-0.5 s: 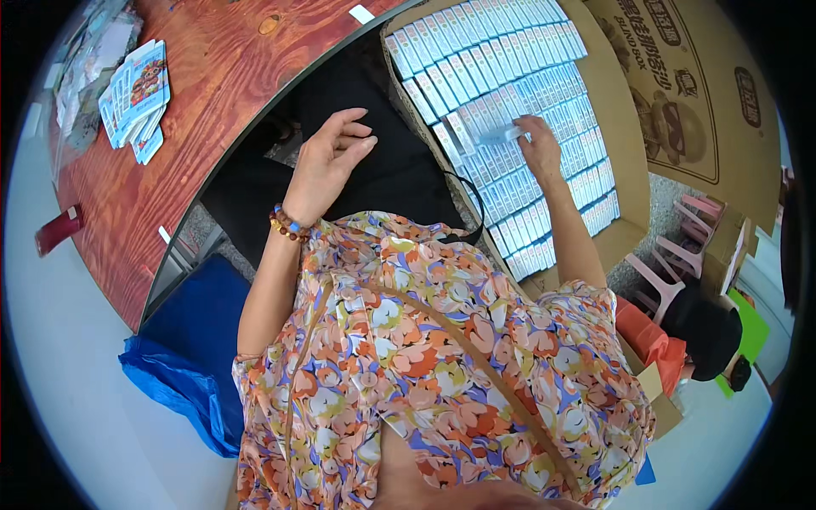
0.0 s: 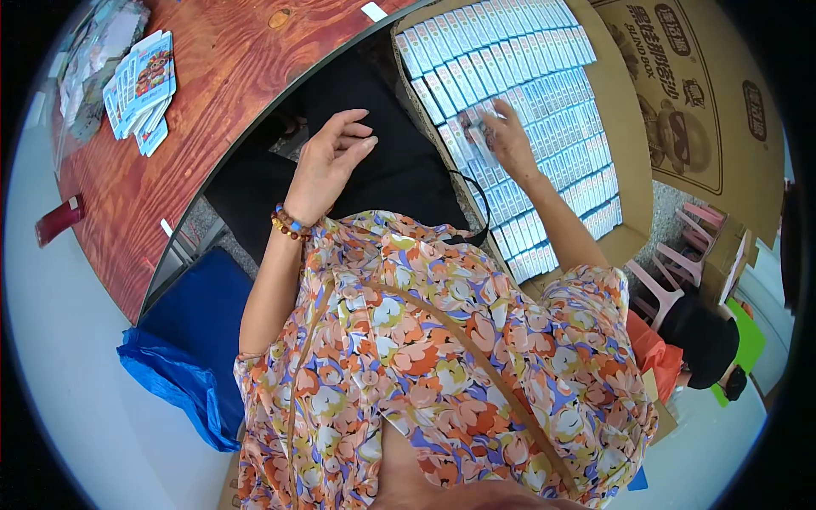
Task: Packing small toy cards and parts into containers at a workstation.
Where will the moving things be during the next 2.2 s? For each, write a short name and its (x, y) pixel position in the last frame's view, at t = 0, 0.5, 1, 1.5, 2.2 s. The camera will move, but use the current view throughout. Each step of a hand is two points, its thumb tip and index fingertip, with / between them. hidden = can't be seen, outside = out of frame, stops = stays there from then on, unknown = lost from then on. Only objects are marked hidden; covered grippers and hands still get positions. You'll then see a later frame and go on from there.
left hand: (369, 143)/(367, 115) (356, 150)/(350, 125) (344, 160)/(340, 132) (318, 163)/(313, 138) (318, 160)/(314, 137)
right hand: (486, 136)/(473, 123) (481, 134)/(484, 119) (466, 129)/(472, 113) (471, 142)/(484, 114) (478, 147)/(491, 114)

